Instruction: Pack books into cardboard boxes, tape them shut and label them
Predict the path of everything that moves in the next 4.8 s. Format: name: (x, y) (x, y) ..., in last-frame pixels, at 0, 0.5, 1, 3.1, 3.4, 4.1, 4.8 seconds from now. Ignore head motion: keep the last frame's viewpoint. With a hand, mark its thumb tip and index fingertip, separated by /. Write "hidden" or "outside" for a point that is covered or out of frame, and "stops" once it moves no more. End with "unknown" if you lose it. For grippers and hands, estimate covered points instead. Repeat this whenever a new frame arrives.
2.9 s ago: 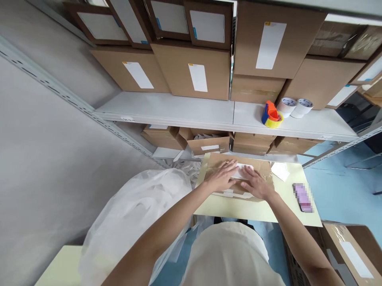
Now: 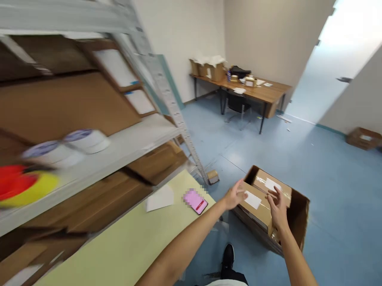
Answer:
left hand: (248, 195)/(244, 178) outside unknown
right hand: (268, 195)/(272, 187) outside unknown

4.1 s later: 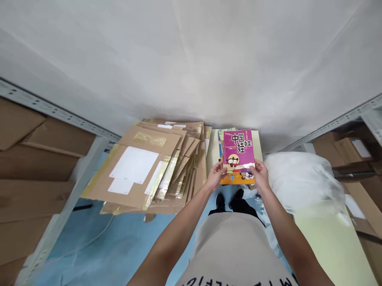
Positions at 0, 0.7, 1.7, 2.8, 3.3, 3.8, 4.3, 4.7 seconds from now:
small stack of purple books: (239, 151) (366, 241) outside outside outside outside outside outside
left hand: (228, 167)/(227, 163) (343, 239)/(333, 224) outside/(379, 284) outside outside outside/(377, 267) outside/(379, 270) outside
right hand: (250, 166)/(252, 159) outside outside outside outside outside outside outside

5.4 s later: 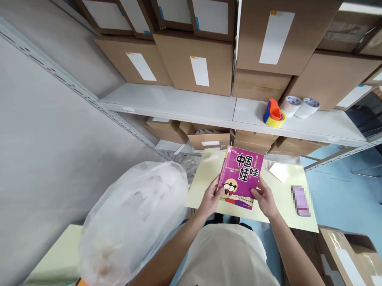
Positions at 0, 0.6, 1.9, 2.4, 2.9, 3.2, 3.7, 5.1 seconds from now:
small stack of purple books: (241, 176) (231, 184) (211, 162) stops
orange and blue tape dispenser: (273, 114) (273, 114) (273, 114) (273, 114) (272, 115) (279, 140) (271, 192) (276, 193)
left hand: (224, 186)/(222, 175) (224, 189)/(219, 180) (206, 170)/(202, 162) (245, 136)/(247, 130) (264, 112)/(265, 114) (265, 147)/(265, 140) (262, 186)/(266, 190) (185, 195)/(183, 187)
right hand: (252, 187)/(256, 169) (240, 186)/(242, 178) (217, 168)/(222, 163) (277, 128)/(286, 123) (276, 119)/(278, 115) (284, 153)/(289, 144) (276, 202)/(279, 195) (211, 194)/(204, 187)

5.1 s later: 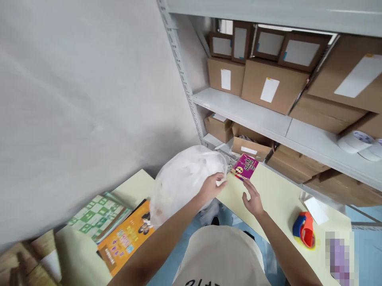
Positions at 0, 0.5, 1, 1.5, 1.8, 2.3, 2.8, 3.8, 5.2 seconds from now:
white foam wrapping sheet: hidden hidden (198, 163) (201, 168) (219, 179) (224, 199) (294, 190) (272, 201) (248, 192)
left hand: (226, 182)/(225, 176) (189, 177)/(194, 173) (188, 169)/(184, 159) (202, 167)/(205, 167) (179, 162)/(207, 153) (241, 174)/(250, 172) (267, 189)/(269, 184) (249, 177)/(252, 173) (233, 172)/(234, 169)
right hand: (245, 193)/(241, 183) (204, 180)/(200, 173) (213, 168)/(213, 167) (207, 172)/(206, 158) (235, 167)/(235, 163) (240, 184)/(247, 172) (314, 191)/(319, 194) unknown

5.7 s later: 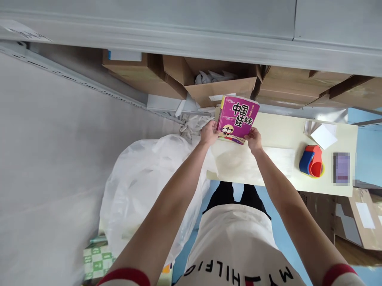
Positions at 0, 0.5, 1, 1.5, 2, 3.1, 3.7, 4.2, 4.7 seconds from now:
small stack of purple books: (237, 120) (280, 149) (276, 163) (276, 164) (284, 167) (268, 162) (281, 166) (275, 163) (263, 163)
white foam wrapping sheet: (245, 163) (245, 163) (245, 163) (245, 163) (254, 165) (251, 159) (265, 163) (266, 162) (261, 164)
left hand: (220, 132)/(219, 126) (257, 158)/(258, 155) (262, 171)/(262, 168) (263, 170)/(265, 160) (271, 172)/(272, 165) (255, 158)/(250, 156) (268, 162)/(266, 162) (268, 165)/(268, 162) (254, 161)/(249, 159)
right hand: (244, 135)/(248, 130) (288, 161)/(288, 157) (285, 172)/(283, 168) (280, 172)/(285, 164) (290, 175)/(291, 171) (264, 171)/(259, 165) (290, 175)/(286, 169) (269, 179)/(270, 167) (270, 174)/(274, 165)

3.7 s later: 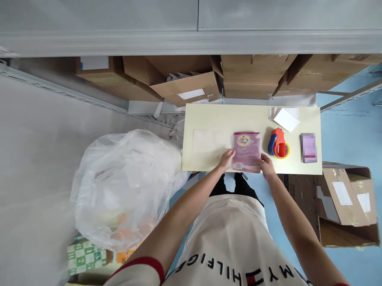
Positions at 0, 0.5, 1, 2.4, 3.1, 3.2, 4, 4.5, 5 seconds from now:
small stack of purple books: (247, 152) (238, 148) (232, 152) (214, 150) (200, 125) stops
white foam wrapping sheet: (227, 149) (226, 148) (228, 152) (212, 149) (199, 124) stops
left hand: (235, 150)/(236, 151) (231, 151)/(235, 149) (221, 150)/(221, 150) (202, 150)/(203, 150) (188, 129)/(190, 128) (187, 129)/(190, 128) (193, 171)/(192, 163) (171, 248)/(168, 233) outside
right hand: (254, 159)/(253, 155) (233, 164)/(235, 153) (240, 162)/(245, 154) (221, 159)/(226, 153) (207, 137)/(210, 132) (207, 137)/(211, 131) (216, 160)/(218, 149) (185, 214)/(186, 199) outside

